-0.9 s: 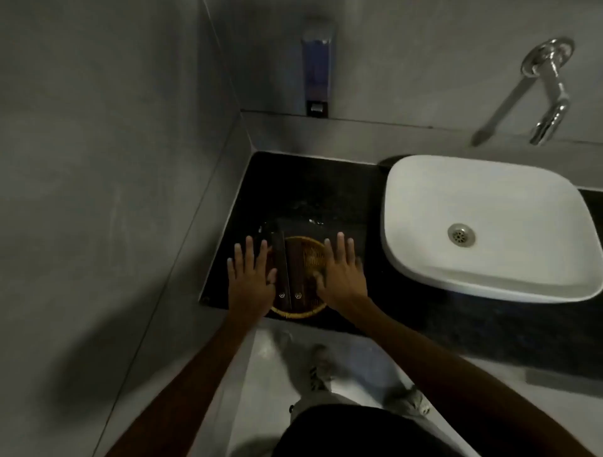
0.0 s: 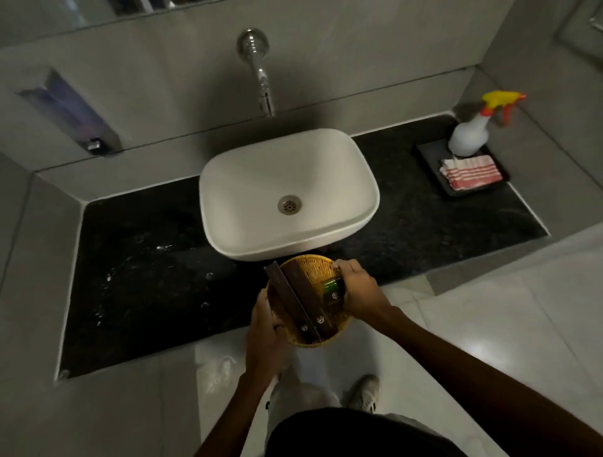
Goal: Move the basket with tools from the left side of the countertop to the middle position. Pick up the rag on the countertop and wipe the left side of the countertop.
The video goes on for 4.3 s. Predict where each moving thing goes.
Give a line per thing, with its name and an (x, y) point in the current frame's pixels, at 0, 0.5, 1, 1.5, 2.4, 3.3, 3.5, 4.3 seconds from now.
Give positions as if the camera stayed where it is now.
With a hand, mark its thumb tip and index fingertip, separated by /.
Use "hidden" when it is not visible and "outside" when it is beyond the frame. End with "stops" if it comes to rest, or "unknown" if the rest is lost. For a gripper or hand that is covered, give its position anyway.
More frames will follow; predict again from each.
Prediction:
red and white striped rag: (471, 172) (471, 172) (472, 165) (456, 142) (195, 322) (208, 279) (201, 266) (129, 252)
left hand: (286, 316)/(268, 285) (335, 270)/(320, 246) (464, 188)/(443, 170) (448, 159)/(434, 155) (189, 326)/(190, 318) (160, 307)/(161, 296) (162, 312)/(158, 294) (157, 309)/(152, 291)
right hand: (336, 297)/(334, 263) (379, 248)/(390, 217) (480, 169)/(489, 163) (457, 136)/(447, 141) (198, 316)/(209, 309) (194, 265)/(231, 266) (184, 261)/(220, 248) (120, 263)/(128, 230)

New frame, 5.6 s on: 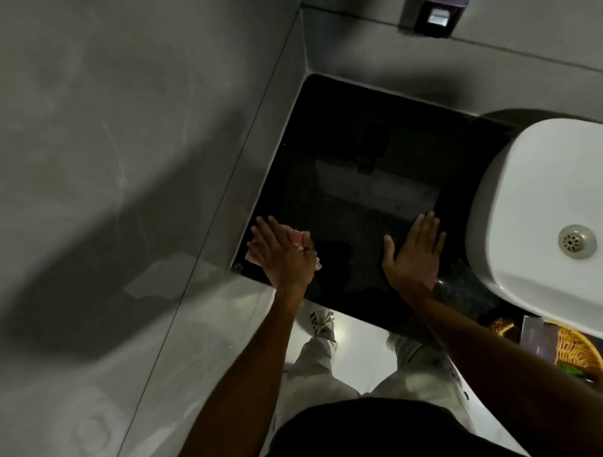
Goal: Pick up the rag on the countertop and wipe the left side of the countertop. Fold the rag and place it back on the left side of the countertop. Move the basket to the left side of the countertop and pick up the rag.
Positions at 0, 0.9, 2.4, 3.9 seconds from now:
round wicker basket with tools: (546, 358) (546, 358) (555, 386) (355, 259)
red and white striped rag: (283, 250) (255, 312) (403, 218) (405, 169)
left hand: (306, 234)/(269, 221) (266, 285)/(276, 299) (510, 380)/(523, 335) (382, 172)/(386, 163)
right hand: (391, 238)/(426, 220) (376, 255)/(389, 230) (584, 415)/(597, 396) (414, 172)/(415, 177)

